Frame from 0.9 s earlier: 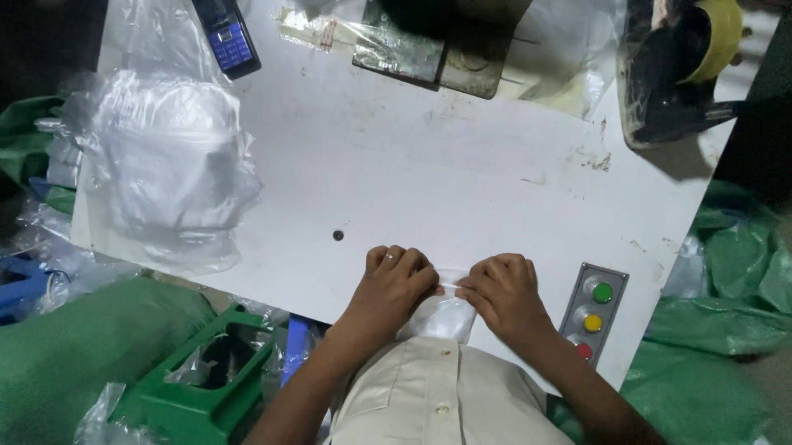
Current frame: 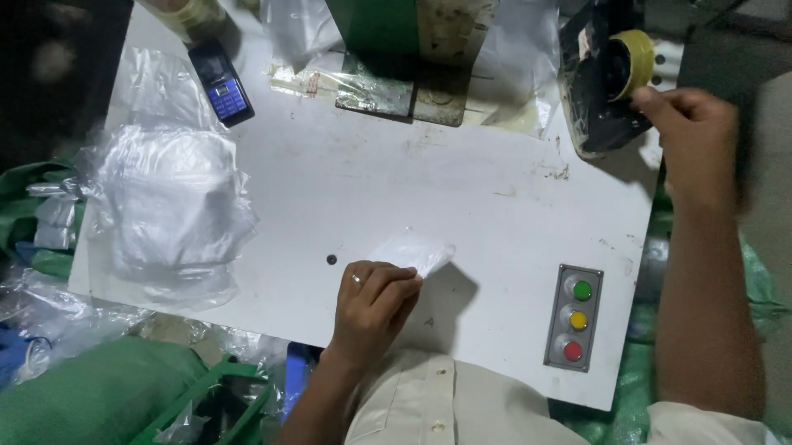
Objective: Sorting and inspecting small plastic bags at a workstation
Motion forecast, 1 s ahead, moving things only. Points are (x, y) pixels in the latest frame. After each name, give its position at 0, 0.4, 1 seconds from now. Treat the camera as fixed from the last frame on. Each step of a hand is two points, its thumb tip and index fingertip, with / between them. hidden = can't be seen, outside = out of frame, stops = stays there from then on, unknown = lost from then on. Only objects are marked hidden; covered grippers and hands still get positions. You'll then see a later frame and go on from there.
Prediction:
small folded clear plastic bag: (415, 260) (422, 256) (468, 288)
small piece of clear tape: hidden (595, 190) (476, 264)
left hand: (420, 283)/(415, 282) (438, 273)/(434, 281) (461, 266)/(454, 264)
right hand: (641, 91)/(644, 101) (592, 192)/(594, 206) (481, 272)/(494, 294)

